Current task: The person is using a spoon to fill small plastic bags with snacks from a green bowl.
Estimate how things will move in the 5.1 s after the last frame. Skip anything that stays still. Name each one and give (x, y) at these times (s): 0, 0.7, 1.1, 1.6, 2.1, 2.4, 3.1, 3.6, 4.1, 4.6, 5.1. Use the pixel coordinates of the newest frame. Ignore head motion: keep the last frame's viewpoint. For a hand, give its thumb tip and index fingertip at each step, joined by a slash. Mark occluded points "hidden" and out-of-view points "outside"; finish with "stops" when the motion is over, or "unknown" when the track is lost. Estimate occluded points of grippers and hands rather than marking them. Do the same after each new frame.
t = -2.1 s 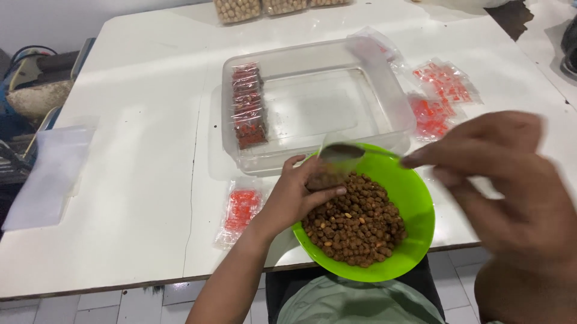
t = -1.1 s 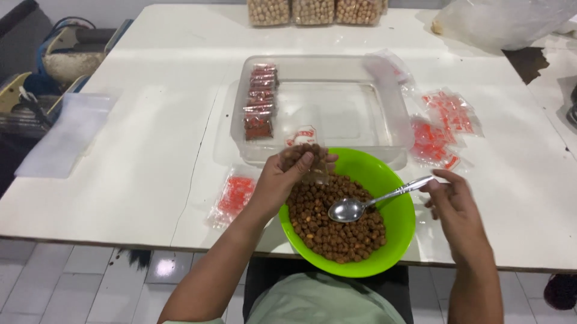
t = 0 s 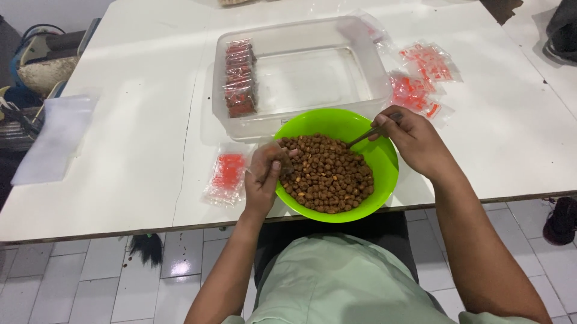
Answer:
metal spoon: (359, 140) (347, 153) (350, 148) (369, 151) (378, 150) (388, 143) (401, 134) (393, 89) (311, 123) (375, 85) (366, 148)
small clear snack bag with red print: (270, 157) (267, 156) (260, 121) (284, 99) (281, 103) (284, 105) (289, 110) (295, 122) (298, 126) (288, 114) (270, 99)
left hand: (277, 162)/(285, 157) (275, 161)/(284, 156) (263, 131)/(273, 120) (287, 106)/(292, 99) (286, 112)/(293, 105) (287, 114)/(293, 106) (295, 121)/(299, 112) (304, 133)/(303, 119) (299, 129)/(303, 115) (276, 109)/(300, 112) (287, 113)/(275, 98)
right hand: (377, 118)/(369, 124) (362, 125)/(355, 133) (378, 119)/(367, 127) (406, 124)/(399, 129) (411, 121)/(403, 130) (422, 116)/(414, 126) (444, 108)/(436, 116) (446, 49)/(439, 62) (320, 133)/(310, 121) (425, 80)/(420, 77) (396, 120)/(400, 116)

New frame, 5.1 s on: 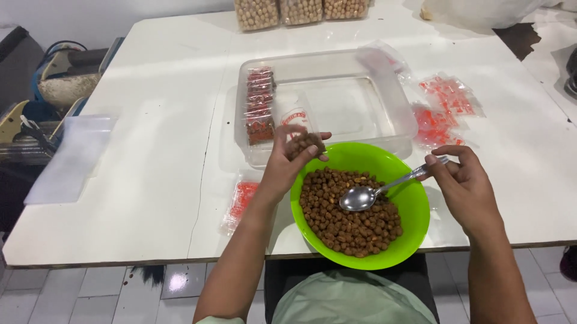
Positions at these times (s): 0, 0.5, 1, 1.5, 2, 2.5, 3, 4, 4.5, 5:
metal spoon: (393, 184) (377, 189) stops
small clear snack bag with red print: (300, 133) (343, 138) (409, 130) (381, 134) (362, 136) (359, 137) (362, 139) (364, 149) (361, 150) (372, 159)
left hand: (317, 148)/(305, 132) (351, 162)/(342, 129) (387, 160)/(370, 120) (371, 160)/(371, 136) (362, 153)/(361, 142) (365, 156)/(363, 143) (359, 155)/(358, 148) (349, 134)/(356, 137) (348, 135)/(355, 133) (350, 152)/(365, 150)
right hand: (429, 160)/(432, 155) (369, 181)/(362, 154) (390, 161)/(385, 124) (378, 163)/(374, 137) (367, 158)/(359, 143) (366, 156)/(362, 146) (362, 156)/(357, 142) (379, 139)/(366, 135) (374, 141)/(361, 134) (393, 149)/(381, 143)

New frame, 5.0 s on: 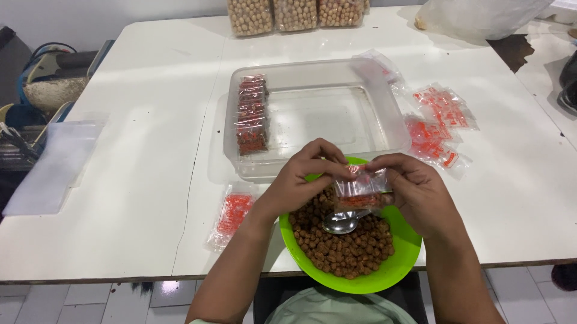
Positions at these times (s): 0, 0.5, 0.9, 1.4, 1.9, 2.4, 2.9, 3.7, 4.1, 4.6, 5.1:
small clear snack bag with red print: (361, 187) (352, 155) (317, 145) (247, 124) (248, 136) hidden hidden (252, 148) stops
left hand: (339, 175)/(355, 174) (346, 175)/(348, 152) (314, 168)/(316, 150) (192, 125)/(188, 123) (251, 159)/(253, 161) (256, 156)/(257, 153) (252, 158)/(254, 157) (379, 221)/(395, 171) (285, 164)/(352, 134) (285, 159)/(262, 106) (234, 226)/(236, 208)
right hand: (384, 171)/(372, 164) (393, 158)/(379, 128) (330, 169)/(328, 141) (259, 131)/(260, 118) (258, 148)/(257, 123) (268, 139)/(268, 139) (272, 147)/(268, 149) (406, 119)/(336, 138) (355, 168)/(360, 118) (431, 168)/(381, 145) (413, 189)/(379, 169)

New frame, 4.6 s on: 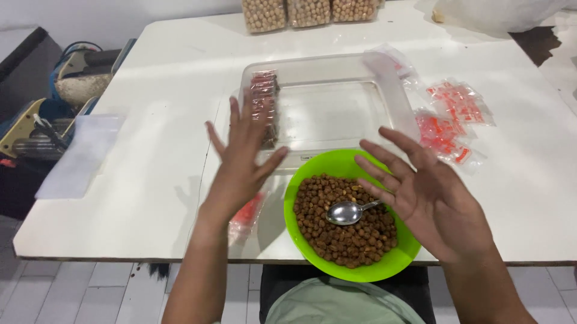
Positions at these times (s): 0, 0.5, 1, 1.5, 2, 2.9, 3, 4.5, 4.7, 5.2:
metal spoon: (372, 204) (372, 204) (372, 204) (372, 204) (372, 204) (372, 204) (372, 204) (414, 193) (397, 205) (380, 204)
small clear snack bag with red print: (247, 212) (246, 205) (333, 207) (341, 200) (353, 198) (333, 195) (332, 182) (319, 167) stops
left hand: (289, 147)/(268, 95) (242, 213)/(245, 196) (310, 233)/(325, 216) (320, 197)/(309, 210) (330, 200)/(340, 191) (327, 198)/(331, 177) (330, 175)/(334, 172) (318, 167)/(318, 169) (319, 168)/(318, 170) (323, 165)/(318, 168)
right hand: (427, 152)/(380, 131) (414, 177)/(382, 158) (342, 210)/(325, 199) (380, 201)/(382, 175) (359, 213)/(358, 177) (353, 195)/(353, 180) (362, 189)/(376, 163) (432, 170)/(431, 185) (405, 182)/(407, 196) (392, 185)/(382, 193)

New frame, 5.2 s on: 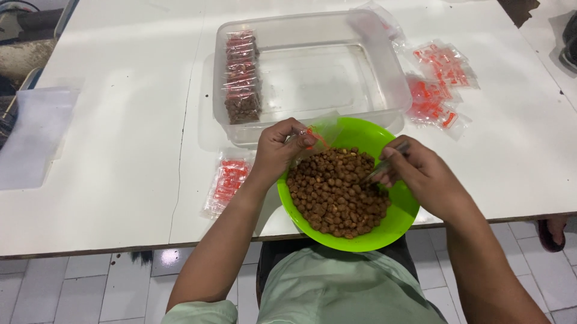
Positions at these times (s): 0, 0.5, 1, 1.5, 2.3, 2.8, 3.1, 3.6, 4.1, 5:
metal spoon: (375, 171) (360, 169) (364, 159) (387, 162) (416, 158) (457, 120) (441, 118) (428, 110) (403, 116) (355, 138)
small clear snack bag with red print: (314, 136) (314, 135) (308, 132) (303, 129) (315, 137) (324, 144) (329, 147) (327, 144) (328, 145) (318, 155)
left hand: (317, 133)/(310, 137) (317, 137)/(312, 139) (312, 133)/(307, 135) (303, 132)/(302, 132) (308, 137)/(307, 136) (311, 144)/(313, 139) (319, 149)/(319, 143) (316, 145)/(317, 140) (321, 148)/(323, 141) (310, 151)/(326, 146)
right hand: (388, 150)/(377, 160) (381, 146)/(369, 156) (396, 136)/(381, 143) (421, 139)/(410, 145) (458, 134)/(446, 141) (518, 96)/(507, 111) (495, 94)/(486, 103) (485, 86)/(477, 95) (452, 90)/(443, 98) (374, 148)/(356, 141)

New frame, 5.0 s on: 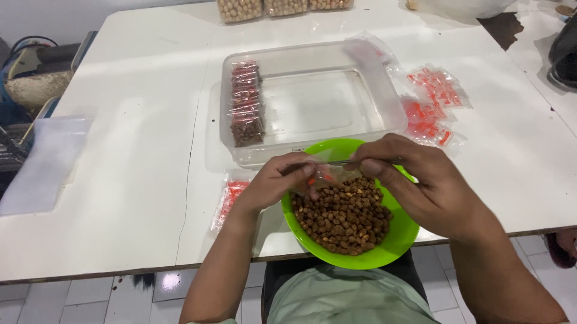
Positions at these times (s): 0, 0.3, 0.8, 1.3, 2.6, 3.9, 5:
metal spoon: (347, 162) (382, 146) (386, 154) (377, 168) (379, 174) (439, 120) (430, 134)
small clear snack bag with red print: (320, 175) (314, 165) (298, 153) (301, 146) (288, 141) (313, 146) (311, 153)
left hand: (312, 170)/(327, 166) (307, 161)/(322, 156) (274, 143)/(309, 140) (281, 135)/(313, 126) (280, 136)/(299, 130) (309, 162)/(319, 146) (305, 149)/(318, 153)
right hand: (370, 167)/(353, 161) (445, 161)/(419, 158) (403, 154)/(393, 149) (384, 151)/(382, 163) (409, 151)/(399, 158) (503, 94)/(487, 106) (490, 133)/(471, 135)

